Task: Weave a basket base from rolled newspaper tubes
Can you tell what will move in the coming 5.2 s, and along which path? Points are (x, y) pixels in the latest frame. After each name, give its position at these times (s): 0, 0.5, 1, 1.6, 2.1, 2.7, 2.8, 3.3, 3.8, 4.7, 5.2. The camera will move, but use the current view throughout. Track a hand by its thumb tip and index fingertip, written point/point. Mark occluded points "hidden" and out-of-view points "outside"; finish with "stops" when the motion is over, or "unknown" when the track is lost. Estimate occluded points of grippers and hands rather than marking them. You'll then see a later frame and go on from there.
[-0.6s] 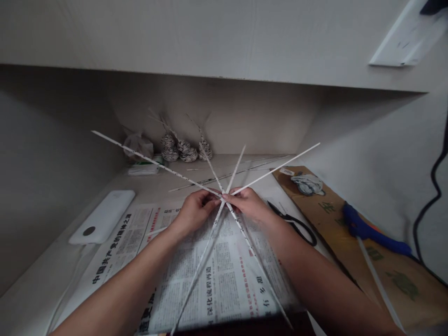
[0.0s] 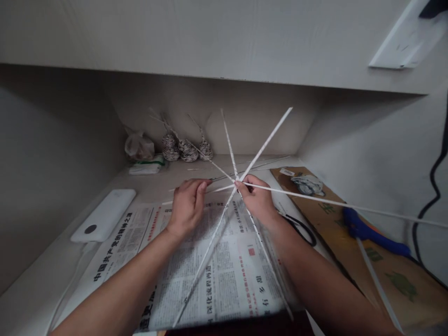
star-shaped frame of crossed newspaper tubes: (237, 184) (237, 183) (228, 193) (223, 197) (216, 198) (216, 198) (217, 198) (221, 202) (225, 198) stops
left hand: (205, 185)/(212, 183) (210, 188)/(214, 195) (218, 193)/(221, 202) (225, 203)/(225, 198) (222, 198)/(213, 205) (217, 189)/(215, 197) (218, 189)/(216, 195) (220, 190)/(225, 192) (221, 193)/(222, 204) (223, 194)/(223, 205) (220, 195)/(219, 209)
right hand: (236, 182)/(242, 191) (237, 181)/(243, 191) (225, 193)/(233, 201) (221, 194)/(227, 203) (230, 184)/(227, 199) (220, 199)/(223, 204) (220, 198)/(222, 202) (216, 205)/(220, 204) (221, 194)/(227, 202) (221, 196)/(224, 202) (220, 197)/(225, 205)

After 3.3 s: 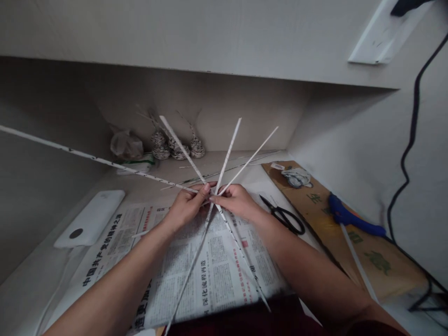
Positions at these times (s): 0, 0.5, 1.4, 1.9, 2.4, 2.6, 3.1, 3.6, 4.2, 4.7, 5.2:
star-shaped frame of crossed newspaper tubes: (214, 198) (218, 193) (219, 193) (217, 195) (220, 194) (221, 193) (222, 182) (222, 180) (221, 180) (219, 178) (216, 179)
printed newspaper sheet: (197, 269) (197, 269) (197, 269) (197, 269) (197, 269) (200, 260) (200, 243) (201, 252) (194, 251) (194, 245) (194, 243)
left hand: (212, 186)/(218, 187) (214, 189)/(215, 199) (216, 189)/(216, 200) (213, 191)/(212, 205) (212, 200)/(200, 193) (213, 194)/(202, 192) (211, 181)/(207, 178) (207, 177)/(206, 177) (198, 186)/(201, 181) (197, 184)/(200, 178) (194, 184)/(196, 178)
right hand: (208, 200)/(213, 200) (213, 190)/(220, 198) (214, 191)/(217, 197) (213, 193)/(218, 201) (215, 191)/(222, 199) (217, 188)/(223, 196) (218, 177)/(223, 184) (218, 175)/(223, 182) (222, 176)/(225, 185) (269, 182)/(264, 174) (275, 183)/(267, 171)

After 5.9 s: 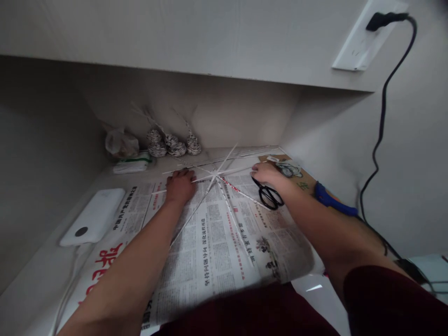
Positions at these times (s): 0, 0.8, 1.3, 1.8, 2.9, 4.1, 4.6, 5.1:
printed newspaper sheet: (199, 233) (201, 227) (203, 224) (204, 216) (206, 221) (205, 215) stops
left hand: (194, 178)/(194, 175) (193, 179)/(193, 176) (193, 176)/(193, 174) (194, 170)/(193, 168) (210, 298)/(227, 268) (210, 171)/(209, 173) (204, 177)/(203, 173) (188, 168)/(192, 175)
right hand: (252, 173)/(253, 171) (227, 173)/(225, 172) (219, 181)/(216, 182) (219, 177)/(216, 178) (232, 261)/(217, 243) (226, 170)/(227, 174) (223, 178)/(228, 178) (219, 176)/(224, 179)

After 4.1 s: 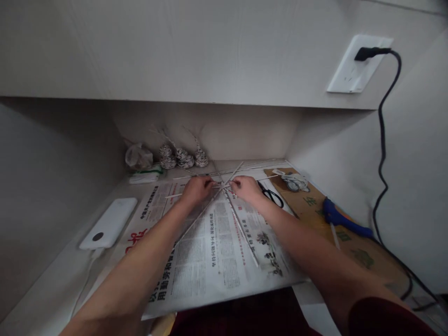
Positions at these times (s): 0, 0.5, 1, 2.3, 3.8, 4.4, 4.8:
star-shaped frame of crossed newspaper tubes: (224, 185) (223, 185) (218, 185) (219, 192) (220, 196) stops
pair of long rolled newspaper tubes: (230, 173) (230, 173) (230, 173) (230, 173) hidden (234, 164) (276, 162)
left hand: (215, 184)/(214, 186) (209, 189)/(209, 185) (194, 180)/(198, 187) (224, 192)/(219, 195) (224, 196)/(218, 197) stops
right hand: (230, 183)/(231, 186) (228, 190)/(232, 191) (223, 189)/(228, 191) (223, 194)/(225, 196) unknown

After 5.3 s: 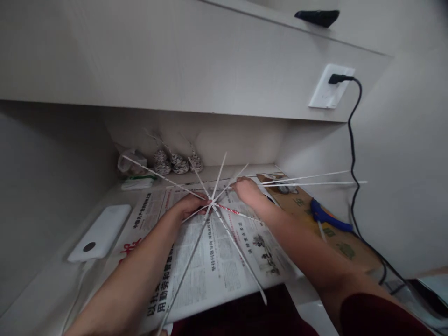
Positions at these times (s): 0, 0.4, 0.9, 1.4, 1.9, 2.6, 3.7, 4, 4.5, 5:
pair of long rolled newspaper tubes: (283, 183) (308, 183) (297, 180) (262, 181) (250, 191) (255, 197) (260, 186) (254, 190) (253, 197) (252, 197)
left hand: (215, 203)/(212, 204) (208, 201)/(204, 203) (205, 204)/(204, 206) (188, 203)/(188, 197) (195, 198)/(194, 194) (199, 198)/(198, 197) (199, 193)/(194, 195) (192, 188)/(191, 188) (199, 193)/(195, 191) (200, 194)/(196, 189)
right hand: (237, 189)/(236, 190) (259, 188)/(257, 190) (257, 186)/(252, 188) (235, 186)/(229, 188) (225, 195)/(219, 195) (221, 199)/(215, 197) (202, 194)/(199, 195) (203, 191)/(200, 193) (202, 194)/(201, 197) (202, 193)/(201, 197)

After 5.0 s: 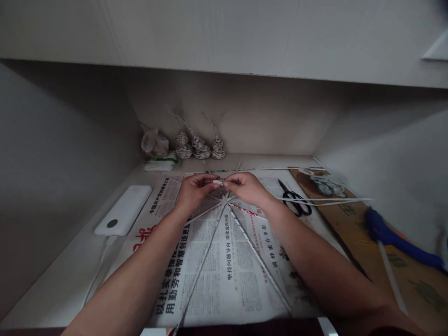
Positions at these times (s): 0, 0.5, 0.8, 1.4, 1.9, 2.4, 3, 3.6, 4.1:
pair of long rolled newspaper tubes: (290, 199) (291, 201) (290, 201) (293, 209) (292, 209) (292, 207) (292, 209) (293, 213) (294, 213)
left hand: (221, 185)/(217, 178) (221, 184)/(217, 177) (221, 185)/(217, 179) (222, 184)/(217, 177) (220, 184)/(217, 176) (220, 184)/(217, 183) (222, 188)/(218, 190) (220, 195)/(218, 199) (216, 189)/(215, 198)
right hand: (223, 184)/(222, 188) (224, 183)/(223, 190) (224, 183)/(223, 190) (223, 182)/(223, 188) (223, 184)/(223, 190) (221, 187)/(220, 187) (223, 189)/(219, 190) (222, 197)/(222, 198) (226, 195)/(224, 197)

